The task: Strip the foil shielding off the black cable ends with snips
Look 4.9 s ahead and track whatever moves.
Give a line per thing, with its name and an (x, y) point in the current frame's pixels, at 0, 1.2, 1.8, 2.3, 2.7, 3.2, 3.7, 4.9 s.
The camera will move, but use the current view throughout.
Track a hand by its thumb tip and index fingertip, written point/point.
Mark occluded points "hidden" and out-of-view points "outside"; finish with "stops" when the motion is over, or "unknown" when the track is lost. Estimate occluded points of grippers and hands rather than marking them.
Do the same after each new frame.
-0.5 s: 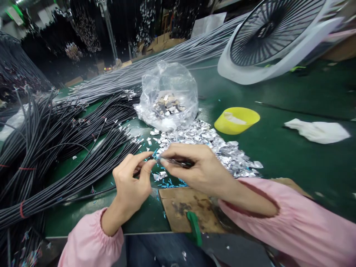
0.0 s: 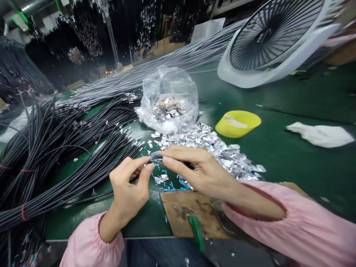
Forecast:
black thread snips: (182, 163) (186, 166) (183, 158) (172, 161) (188, 132) (181, 151) (176, 158) (179, 161)
black cable: (145, 164) (146, 166) (153, 172) (145, 169) (142, 165) (147, 166) (137, 156) (138, 162)
left hand: (151, 165)/(153, 158) (151, 160)/(150, 179) (163, 170)/(157, 181) (151, 163)/(150, 178) (148, 164)/(144, 170) (148, 162)/(151, 174) (140, 160)/(143, 156) (141, 163)/(145, 155)
right hand: (161, 158)/(150, 162) (161, 160)/(153, 166) (159, 165)/(168, 175) (153, 155)/(163, 166) (157, 134)/(168, 146) (158, 159)/(159, 164) (155, 154)/(145, 158) (155, 155)/(145, 160)

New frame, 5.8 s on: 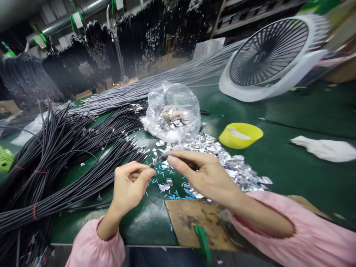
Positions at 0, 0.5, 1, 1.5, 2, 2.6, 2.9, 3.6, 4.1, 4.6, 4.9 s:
black thread snips: (190, 165) (186, 164) (184, 168) (186, 160) (194, 152) (189, 162) (187, 162) (191, 160) (188, 169) (188, 171) (181, 172)
black cable: (149, 168) (159, 181) (153, 170) (156, 172) (152, 169) (155, 170) (156, 171) (154, 168) (152, 169) (154, 172) (139, 160)
left hand: (157, 168)/(154, 178) (167, 178)/(162, 192) (167, 172)/(155, 181) (165, 170)/(159, 182) (162, 168)/(155, 177) (164, 170)/(160, 180) (166, 170)/(161, 182) (161, 170)/(157, 178) (159, 170)/(152, 177) (163, 173)/(155, 181) (149, 160)/(146, 171)
right hand: (163, 159)/(161, 165) (164, 171)/(173, 185) (163, 163)/(170, 175) (161, 165)/(172, 177) (170, 151)/(167, 154) (166, 161)/(167, 167) (164, 161)/(167, 167) (169, 160)/(170, 167) (171, 170)/(167, 175) (169, 168)/(170, 178) (169, 169)/(170, 178)

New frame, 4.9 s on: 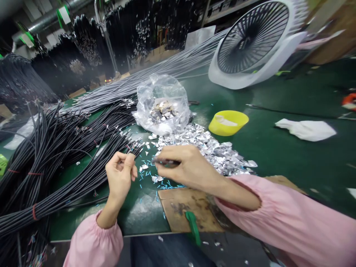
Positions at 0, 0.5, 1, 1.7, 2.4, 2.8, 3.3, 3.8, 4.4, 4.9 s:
black thread snips: (169, 162) (176, 140) (175, 146) (179, 157) (180, 158) (182, 156) (182, 147) (166, 177) (181, 148) (178, 150)
black cable: hidden (129, 157) (147, 147) (141, 154) (141, 156) (146, 155) (147, 160) (146, 160) (148, 158) (146, 161)
left hand: (139, 154)/(137, 165) (127, 160)/(128, 161) (151, 150)/(155, 135) (147, 154)/(144, 157) (146, 155)/(145, 159) (149, 154)/(152, 159) (152, 158)/(153, 160) (151, 158)/(149, 174) (155, 158)/(151, 166) (149, 159)/(151, 165)
right hand: (158, 161)/(160, 169) (162, 136)/(168, 155) (158, 144)/(158, 148) (156, 150)/(148, 154) (156, 152)/(150, 159) (159, 152)/(151, 155) (161, 153)/(165, 161) (170, 158)/(155, 165) (157, 151)/(160, 159) (160, 152)/(166, 162)

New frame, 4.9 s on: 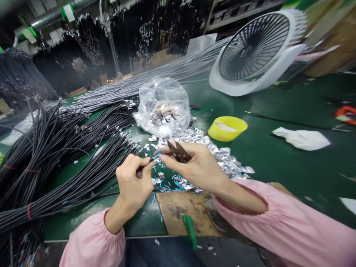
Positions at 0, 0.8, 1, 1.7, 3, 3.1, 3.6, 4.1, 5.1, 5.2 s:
black thread snips: (179, 153) (181, 162) (181, 162) (185, 161) (176, 158) (181, 147) (182, 148) (182, 155) (181, 163) (181, 163)
black cable: (146, 162) (140, 158) (140, 159) (143, 157) (148, 164) (152, 166) (150, 163) (149, 162) (142, 161) (142, 161)
left hand: (149, 161)/(150, 167) (148, 159)/(150, 153) (148, 159)/(150, 154) (143, 157)/(147, 164) (156, 164)/(154, 173) (159, 167)/(155, 173) (158, 163)/(155, 172) (154, 160)/(154, 168) (149, 163)/(145, 167) (149, 163)/(145, 166)
right hand: (161, 154)/(167, 164) (158, 153)/(147, 157) (158, 155)/(148, 159) (160, 153)/(152, 158) (156, 154)/(167, 163) (156, 154)/(166, 165) (159, 149)/(163, 157) (162, 151)/(163, 158) (159, 157)/(147, 159) (158, 157)/(146, 159)

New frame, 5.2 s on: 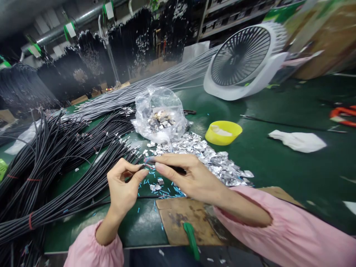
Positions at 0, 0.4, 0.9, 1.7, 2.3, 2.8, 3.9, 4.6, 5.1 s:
black thread snips: (176, 170) (178, 169) (178, 169) (181, 161) (181, 163) (215, 130) (177, 161) (181, 148) (181, 163)
black cable: (139, 168) (141, 169) (141, 167) (147, 170) (150, 174) (143, 167) (149, 171) stops
left hand: (147, 169)/(142, 173) (146, 169)/(143, 175) (143, 169)/(145, 170) (153, 172)/(151, 177) (156, 173)/(156, 188) (153, 170)/(144, 178) (154, 171)/(148, 184) (152, 171)/(148, 181) (155, 172)/(151, 183)
right hand: (154, 164)/(144, 166) (153, 164)/(144, 168) (155, 162)/(146, 161) (158, 163)/(159, 170) (156, 174)/(166, 182) (177, 134)/(187, 148) (160, 154)/(161, 162) (161, 150)/(160, 156) (160, 164)/(162, 173)

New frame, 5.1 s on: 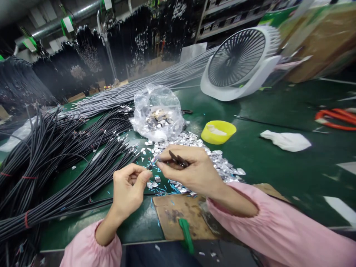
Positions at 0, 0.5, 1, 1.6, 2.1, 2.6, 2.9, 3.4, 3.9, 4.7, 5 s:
black thread snips: (179, 161) (181, 154) (179, 155) (178, 158) (178, 157) (176, 161) (172, 166) (175, 162) (173, 162) stops
left hand: (153, 169)/(149, 180) (150, 165)/(149, 179) (150, 164)/(140, 184) (151, 165)/(146, 179) stops
right hand: (157, 161)/(160, 171) (157, 160)/(155, 163) (156, 161)/(154, 164) (158, 163)/(156, 168) (160, 160)/(160, 167) (162, 160)/(160, 167) (159, 166)/(155, 171) (157, 160)/(161, 170) (161, 162)/(155, 165) (158, 163)/(167, 174) (158, 163)/(166, 173)

